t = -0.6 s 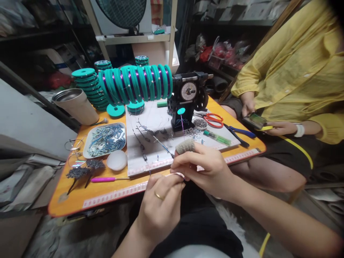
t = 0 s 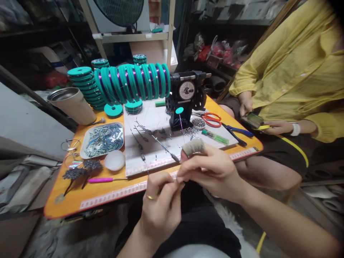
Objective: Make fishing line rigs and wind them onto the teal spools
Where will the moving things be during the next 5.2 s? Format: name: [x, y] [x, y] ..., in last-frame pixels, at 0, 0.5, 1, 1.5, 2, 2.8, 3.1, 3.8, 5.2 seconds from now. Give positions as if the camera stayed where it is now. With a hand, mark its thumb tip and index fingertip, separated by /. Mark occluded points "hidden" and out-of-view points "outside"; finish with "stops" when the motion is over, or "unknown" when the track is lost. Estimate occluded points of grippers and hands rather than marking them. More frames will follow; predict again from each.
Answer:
fishing line rig with small fittings: [180, 181] [176, 182] [176, 182] [175, 177] [168, 177] [168, 174] [167, 171] [167, 170] [167, 177]
left hand: [177, 185]/[183, 186] [173, 185]/[174, 191] [169, 189]/[175, 188] [171, 191]/[179, 187] [165, 181]/[167, 189] [161, 167]/[163, 166] [166, 177]/[169, 174] [166, 177]/[167, 169] [158, 186]/[169, 180]
right hand: [181, 174]/[179, 178] [181, 185]/[178, 181] [192, 191]/[181, 190] [175, 167]/[168, 169] [176, 180]/[170, 180] [175, 176]/[172, 173] [172, 173]/[170, 168] [171, 177]/[166, 171] [174, 178]/[170, 176]

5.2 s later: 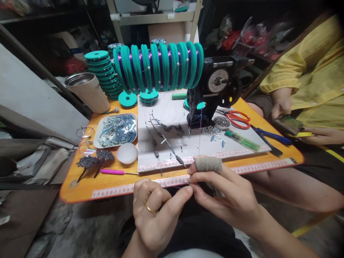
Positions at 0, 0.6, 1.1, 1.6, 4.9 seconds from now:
pink-handled needle tool: [114, 172] [114, 172] [114, 172] [107, 172] hidden
blue-handled pliers: [273, 135] [273, 135] [273, 135] [273, 135] [287, 147]
fishing line rig with small fittings: [187, 182] [187, 187] [175, 199] [163, 203] hidden
left hand: [174, 190]/[190, 188] [180, 185]/[182, 186] [169, 193]/[168, 185] [128, 187]/[128, 174] unknown
right hand: [195, 185]/[192, 183] [198, 190]/[195, 189] [188, 204]/[182, 208] [172, 206]/[166, 210] [284, 156]/[282, 137]

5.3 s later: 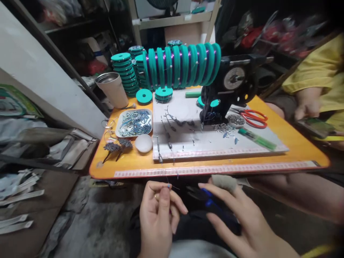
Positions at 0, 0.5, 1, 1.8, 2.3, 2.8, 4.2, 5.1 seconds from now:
blue-handled pliers: [207, 199] [179, 192] [178, 192] [178, 191] [291, 134] [294, 139] stops
fishing line rig with small fittings: [170, 187] [162, 183] [157, 184] [160, 181] hidden hidden [143, 160] [154, 183]
left hand: [167, 186]/[169, 192] [156, 184]/[160, 185] [150, 188]/[157, 194] [153, 183]/[157, 188] unknown
right hand: [215, 212]/[206, 186] [181, 206]/[175, 190] [177, 210]/[170, 197] [180, 211]/[178, 190] [293, 135]/[294, 128] [149, 182]/[124, 155] [151, 143]/[145, 146] [196, 166]/[180, 142]

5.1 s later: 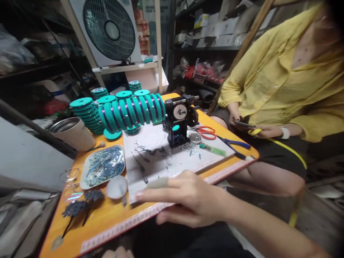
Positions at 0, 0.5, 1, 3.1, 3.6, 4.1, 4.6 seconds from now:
pink-handled needle tool: hidden outside outside hidden hidden [122, 227] [117, 207]
red-handled scissors: [205, 133] [208, 135] hidden [209, 142] stops
fishing line rig with small fittings: [129, 245] [137, 252] [149, 241] [137, 248] outside [154, 255] outside
right hand: [162, 209]/[144, 189] [210, 134]/[206, 128] unknown

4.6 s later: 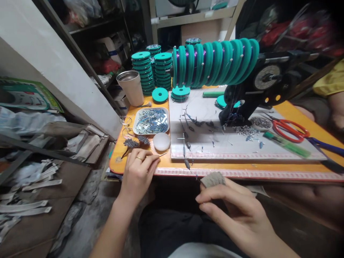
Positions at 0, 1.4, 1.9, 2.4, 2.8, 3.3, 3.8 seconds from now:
pink-handled needle tool: [161, 154] [145, 170] stops
fishing line rig with small fittings: [199, 202] [189, 178] [196, 204] [196, 205] [192, 160] [191, 147] [191, 149]
left hand: [157, 161]/[160, 157] [183, 171]/[204, 191] [185, 192]/[212, 223] [192, 197]/[217, 211] [191, 146]/[210, 156] [194, 149]/[203, 166] [192, 148]/[206, 162]
right hand: [203, 204]/[200, 202] [180, 131]/[184, 143] [187, 131]/[191, 144] [192, 127]/[186, 144] [184, 134]/[174, 141] [191, 107]/[208, 128] [189, 103]/[204, 125]

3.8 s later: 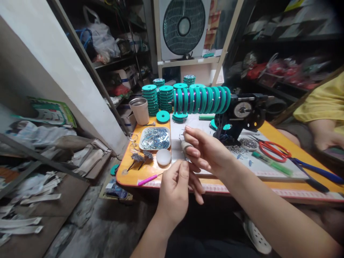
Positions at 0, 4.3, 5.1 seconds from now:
fishing line rig with small fittings: [187, 161] hidden [193, 171]
left hand: [187, 160]/[199, 172] [145, 108]/[140, 103] [187, 164]/[210, 173]

